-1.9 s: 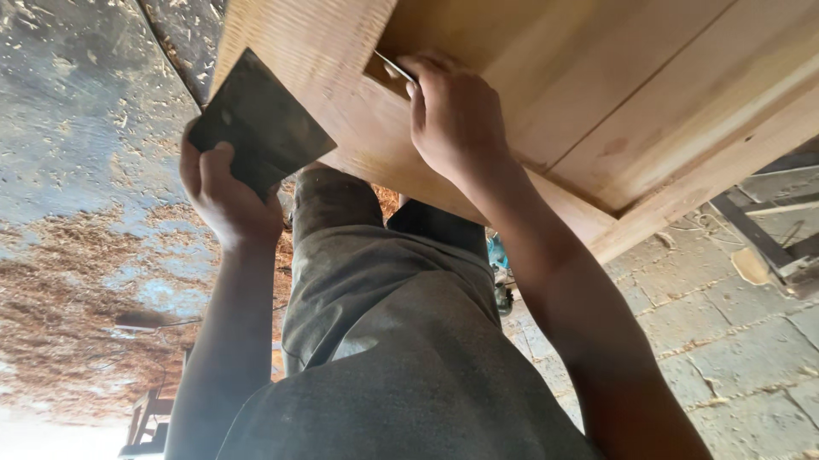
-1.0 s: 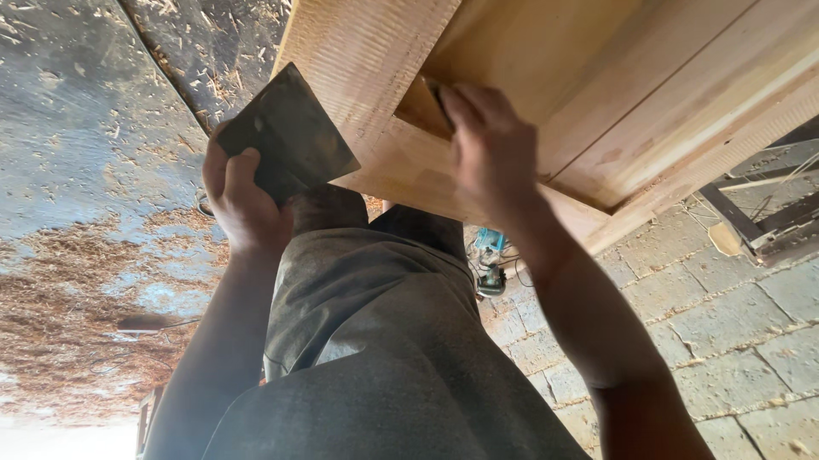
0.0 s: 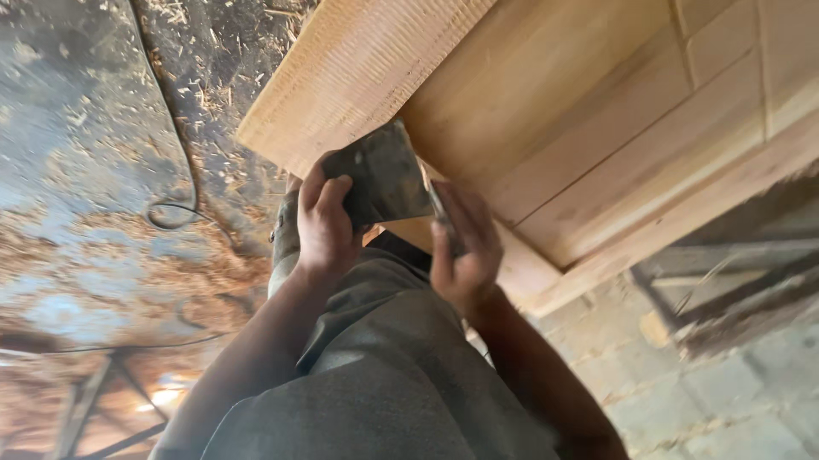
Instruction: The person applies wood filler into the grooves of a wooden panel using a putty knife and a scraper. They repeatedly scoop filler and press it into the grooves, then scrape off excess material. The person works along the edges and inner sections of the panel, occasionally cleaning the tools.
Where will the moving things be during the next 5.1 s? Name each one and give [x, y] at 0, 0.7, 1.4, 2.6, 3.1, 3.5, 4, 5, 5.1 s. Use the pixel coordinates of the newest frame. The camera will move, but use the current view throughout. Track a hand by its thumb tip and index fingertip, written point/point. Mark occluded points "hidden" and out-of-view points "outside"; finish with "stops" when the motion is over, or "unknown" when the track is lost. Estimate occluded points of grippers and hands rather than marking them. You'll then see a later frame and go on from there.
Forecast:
large dark metal scraper plate: [380, 175] [368, 250] [386, 260] [408, 255] [429, 252] [421, 263] [455, 280] [423, 295] [423, 292]
small metal putty blade: [439, 207] hidden hidden [549, 255] [583, 268] [581, 268] [583, 288] hidden hidden
left hand: [357, 208]/[345, 183] [345, 270]/[352, 268] [363, 281]/[366, 280] [385, 277]/[392, 259] [414, 274]/[412, 264] [398, 282]/[404, 263] [437, 295]/[441, 270] [401, 312]/[407, 303] [401, 309]/[406, 301]

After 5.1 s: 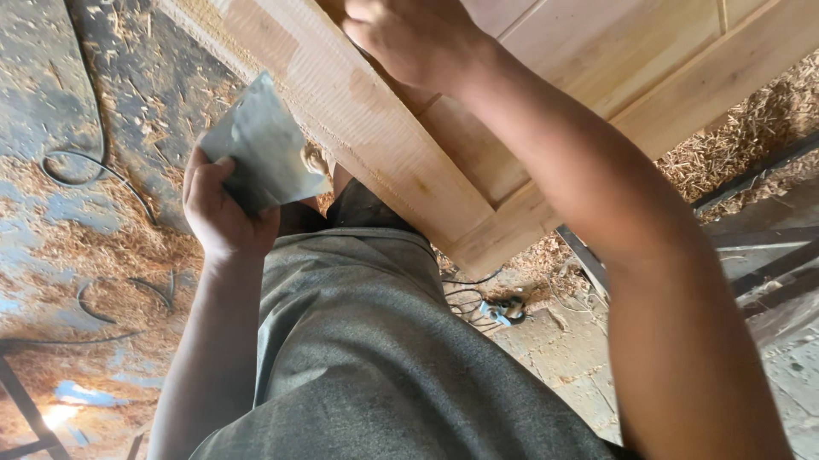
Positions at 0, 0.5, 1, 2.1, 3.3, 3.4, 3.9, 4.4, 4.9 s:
large dark metal scraper plate: [261, 146] [284, 138] [350, 153] outside outside outside outside outside outside
small metal putty blade: hidden [493, 153] [459, 175] [349, 83] [358, 152] [397, 196] [381, 181] [275, 91] [289, 79]
left hand: [222, 164]/[229, 149] [242, 154]/[254, 133] [308, 155]/[325, 126] outside outside outside outside outside outside
right hand: [370, 38]/[380, 42] [486, 180]/[473, 163] [474, 187]/[466, 172] [350, 89]/[352, 59] [357, 180]/[359, 136] [385, 204]/[387, 165] [371, 199]/[387, 182] [262, 113]/[279, 89] [283, 80]/[288, 95]

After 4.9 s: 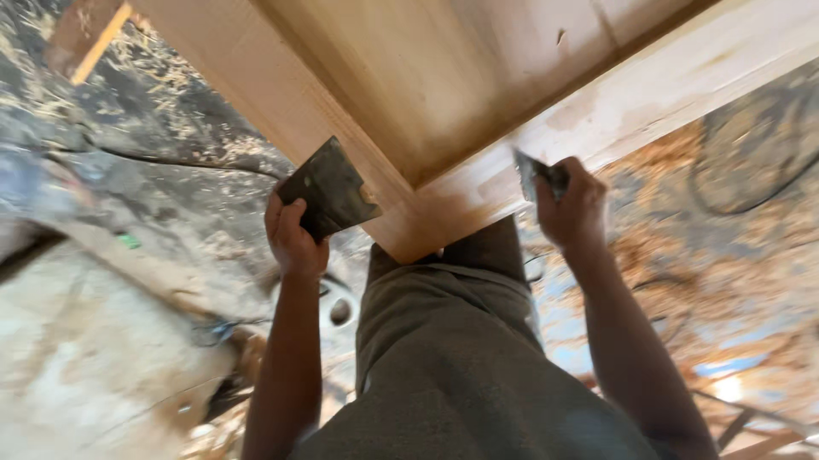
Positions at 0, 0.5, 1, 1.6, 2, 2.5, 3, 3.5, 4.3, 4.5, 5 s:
large dark metal scraper plate: [328, 189] [371, 215] [377, 136] outside outside [259, 8] [273, 13] [287, 33] [295, 73] [307, 92] [387, 114]
small metal putty blade: [539, 176] [523, 197] [398, 143] [342, 98] [330, 106] [342, 117] [371, 138] [408, 143] [378, 160] [382, 178] [385, 187]
left hand: [303, 214]/[298, 194] [348, 207]/[362, 195] [361, 108]/[377, 110] outside outside outside outside [246, 9]/[273, 2] [262, 51]/[290, 42] [283, 72]/[306, 66] [355, 99]/[371, 96]
right hand: [538, 182]/[550, 182] [522, 205]/[529, 194] [422, 165]/[406, 145] [357, 104]/[347, 94] [345, 116]/[334, 107] [360, 125]/[348, 107] [383, 140]/[379, 123] [414, 145]/[410, 135] [396, 172]/[383, 156] [391, 172]/[384, 161] [393, 198]/[399, 175]

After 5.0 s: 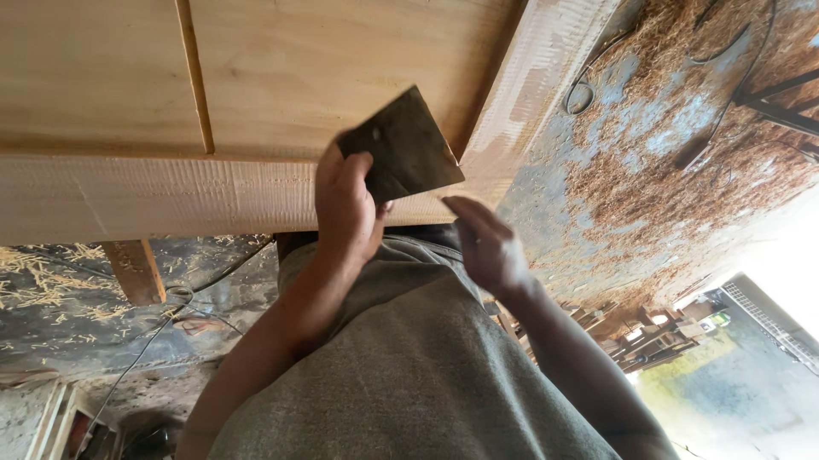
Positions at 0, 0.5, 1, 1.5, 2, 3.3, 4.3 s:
large dark metal scraper plate: [401, 146] [402, 118] [316, 125] [312, 150] [323, 160] [407, 245] [427, 232]
small metal putty blade: [452, 207] [436, 199] [419, 149] [436, 122] [453, 141] [295, 152] [463, 162]
left hand: [367, 160]/[375, 143] [365, 112]/[377, 92] [288, 145]/[289, 114] [286, 172]/[288, 144] [296, 177]/[301, 151] [399, 273]/[389, 260] [416, 258]/[407, 239]
right hand: [465, 209]/[455, 189] [447, 209]/[435, 200] [432, 158]/[424, 146] [453, 134]/[447, 127] [463, 149]/[461, 145] [322, 144]/[312, 135] [481, 160]/[479, 151]

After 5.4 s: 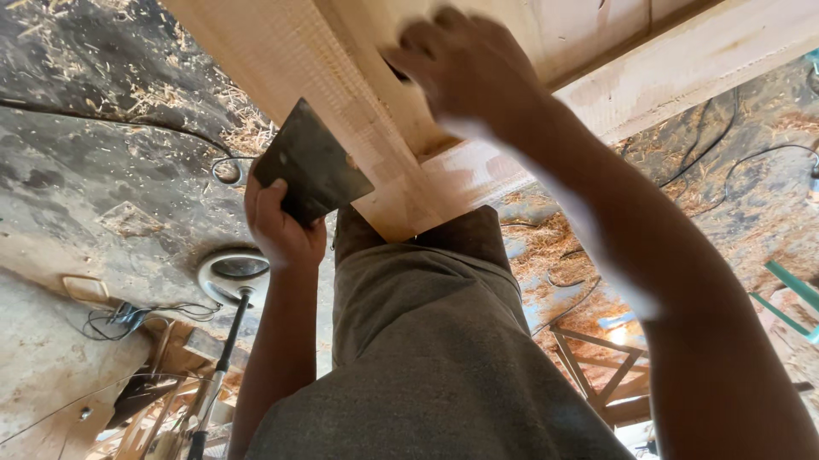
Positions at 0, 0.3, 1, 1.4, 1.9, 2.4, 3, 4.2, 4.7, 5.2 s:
large dark metal scraper plate: [311, 162] [313, 170] [338, 180] [343, 185] [341, 189] [344, 195] [317, 162] [286, 106] [362, 96] [363, 80]
small metal putty blade: [395, 66] [335, 28] [416, 146] [430, 154] [450, 170] [425, 198] [395, 197] [394, 124] [453, 171] [502, 164]
left hand: [277, 182]/[280, 151] [282, 193]/[285, 166] [306, 198]/[311, 173] [312, 200]/[315, 174] [308, 207]/[307, 179] [313, 206]/[320, 182] [282, 164]/[298, 138] [252, 109]/[261, 99] [327, 92]/[346, 81] [323, 80]/[335, 55]
right hand: [426, 74]/[392, 52] [355, 24]/[344, 16] [428, 157]/[423, 142] [445, 164]/[439, 165] [475, 178]/[437, 162] [424, 211]/[425, 177] [413, 211]/[407, 181] [405, 129]/[394, 115] [449, 172]/[445, 149] [516, 181]/[505, 165]

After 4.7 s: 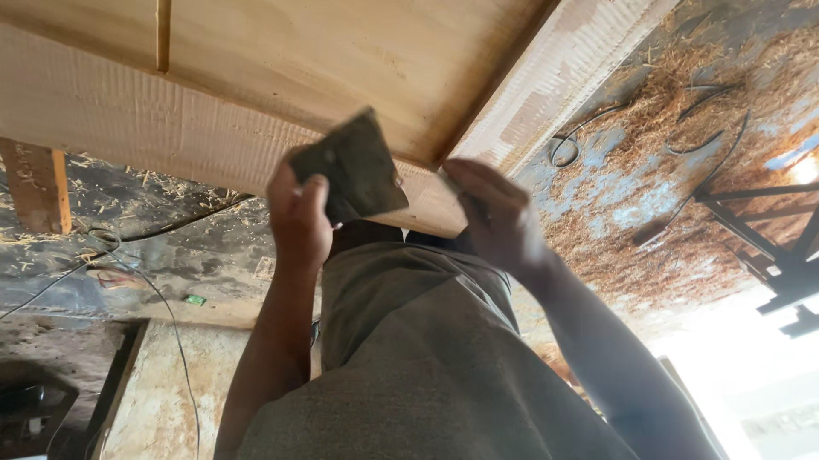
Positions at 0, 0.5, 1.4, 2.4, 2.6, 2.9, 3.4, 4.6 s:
large dark metal scraper plate: [351, 167] [345, 154] [422, 207] [275, 286] [244, 301] [214, 308] [39, 303] outside
small metal putty blade: [458, 192] [509, 148] [501, 169] [275, 134] [254, 171] [272, 127] [89, 307] outside
left hand: [322, 184]/[332, 164] [314, 178]/[313, 151] [401, 225]/[393, 205] [267, 301]/[262, 285] [236, 318]/[236, 304] [205, 324]/[205, 308] [30, 324]/[33, 303] outside
right hand: [455, 193]/[440, 178] [531, 158]/[513, 147] [505, 181]/[490, 162] [277, 142]/[272, 128] [277, 177]/[248, 154] [278, 130]/[297, 120] [96, 314]/[87, 303] outside

